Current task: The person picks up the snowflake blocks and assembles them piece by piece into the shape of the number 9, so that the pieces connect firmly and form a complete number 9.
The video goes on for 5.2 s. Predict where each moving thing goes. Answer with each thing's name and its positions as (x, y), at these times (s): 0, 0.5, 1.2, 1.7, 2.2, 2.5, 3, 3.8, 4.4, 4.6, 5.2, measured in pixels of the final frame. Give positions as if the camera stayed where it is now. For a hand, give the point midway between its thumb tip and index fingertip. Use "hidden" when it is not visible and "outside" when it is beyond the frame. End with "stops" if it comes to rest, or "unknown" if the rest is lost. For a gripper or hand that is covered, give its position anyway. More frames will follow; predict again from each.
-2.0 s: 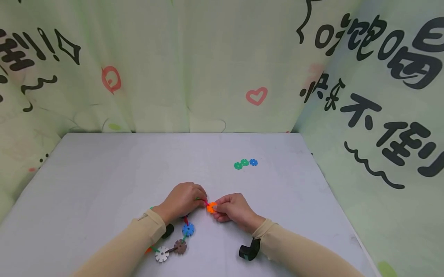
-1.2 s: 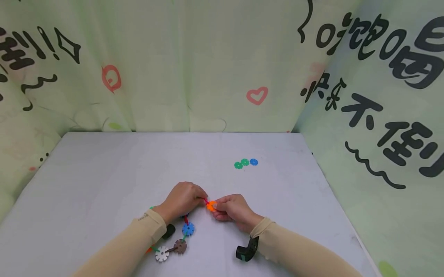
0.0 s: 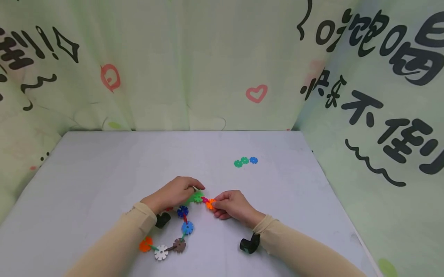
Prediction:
blue snowflake block: (254, 160) (254, 160) (254, 160) (254, 160) (254, 160) (254, 160) (254, 161) (233, 196) (219, 211) stops
left hand: (205, 189) (207, 196) (206, 199) (210, 201) stops
right hand: (218, 202) (219, 203) (219, 204) (220, 203) (248, 178) (262, 163) (260, 161) (240, 195) (228, 211) stops

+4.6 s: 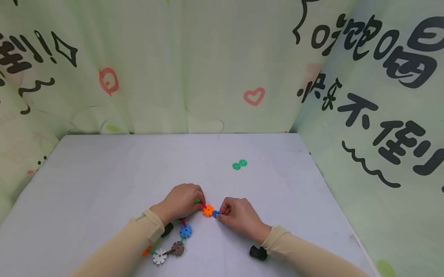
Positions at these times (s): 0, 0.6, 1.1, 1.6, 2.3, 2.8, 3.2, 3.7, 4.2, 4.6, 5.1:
green snowflake block: (243, 163) (243, 163) (243, 163) (243, 163) (243, 163) (243, 163) (243, 162) (246, 164) (243, 185) (229, 212) (224, 218)
left hand: (210, 204) (210, 204) (211, 203) (211, 203) (209, 203) (209, 204) (209, 204) (209, 204) (209, 203) (220, 210) (220, 211)
right hand: (226, 214) (224, 213) (224, 212) (223, 210) (231, 206) (246, 172) (248, 161) (251, 164) (250, 182) (236, 207) (232, 213)

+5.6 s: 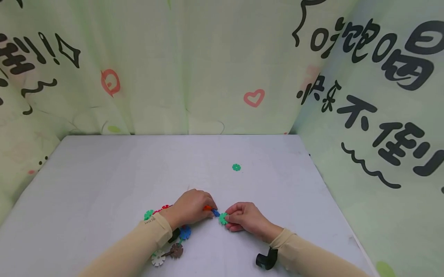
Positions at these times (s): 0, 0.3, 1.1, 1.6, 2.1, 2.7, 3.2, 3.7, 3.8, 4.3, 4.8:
green snowflake block: (237, 167) (237, 167) (237, 167) (237, 167) (236, 165) (239, 169) (236, 196) (232, 217) (231, 218) (228, 222) (227, 222)
right hand: (232, 214) (230, 214) (227, 213) (242, 185) (241, 166) (245, 168) (243, 195) (240, 216) (239, 217) (237, 222) (238, 222)

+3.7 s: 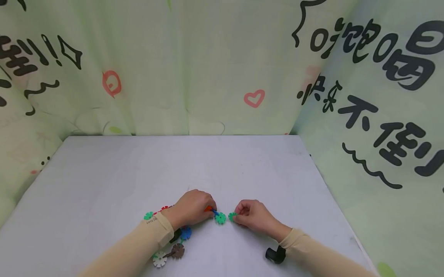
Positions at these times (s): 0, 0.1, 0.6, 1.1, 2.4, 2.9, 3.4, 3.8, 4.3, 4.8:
green snowflake block: (220, 219) (220, 218) (220, 219) (220, 218) (219, 212) stops
green snowflake block: (232, 217) (232, 218) (228, 223) (227, 222) (225, 215) (225, 210) (224, 210) (224, 211) (226, 215) (226, 215)
left hand: (220, 212) (221, 212) (221, 212) (221, 211) (220, 205) (219, 202) (218, 203) (219, 204) stops
right hand: (240, 216) (240, 217) (238, 222) (238, 222) (232, 216) (231, 211) (231, 212) (231, 212) stops

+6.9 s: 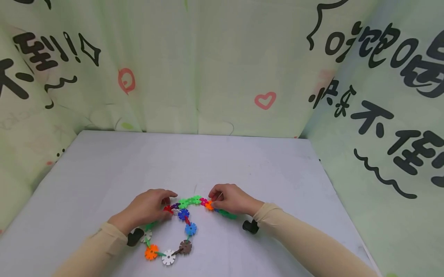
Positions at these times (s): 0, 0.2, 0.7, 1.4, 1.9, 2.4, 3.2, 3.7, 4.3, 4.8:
multicolored snowflake block assembly: (185, 220) (185, 220) (188, 214) (200, 210) (200, 210) (210, 205) (213, 204) (212, 203) (211, 200) (211, 199)
orange snowflake block: (210, 205) (210, 206) (211, 204) (223, 206) (222, 206) (234, 209) (236, 214) (234, 217) (224, 224) (221, 226)
blue snowflake block: (217, 210) (217, 210) (218, 209) (228, 212) (228, 213) (237, 217) (238, 223) (235, 226) (221, 232) (218, 235)
green snowflake block: (225, 213) (225, 213) (225, 213) (233, 220) (232, 220) (239, 226) (239, 231) (236, 236) (218, 241) (214, 244)
green snowflake block: (232, 217) (233, 217) (233, 217) (237, 228) (237, 228) (241, 236) (239, 242) (236, 246) (214, 252) (210, 256)
left hand: (182, 206) (185, 205) (192, 202) (200, 195) (176, 206) (190, 192) (189, 197) (194, 200) (192, 193) (197, 190)
right hand: (218, 201) (218, 201) (220, 201) (231, 198) (225, 196) (235, 194) (238, 196) (237, 197) (236, 198) (232, 198)

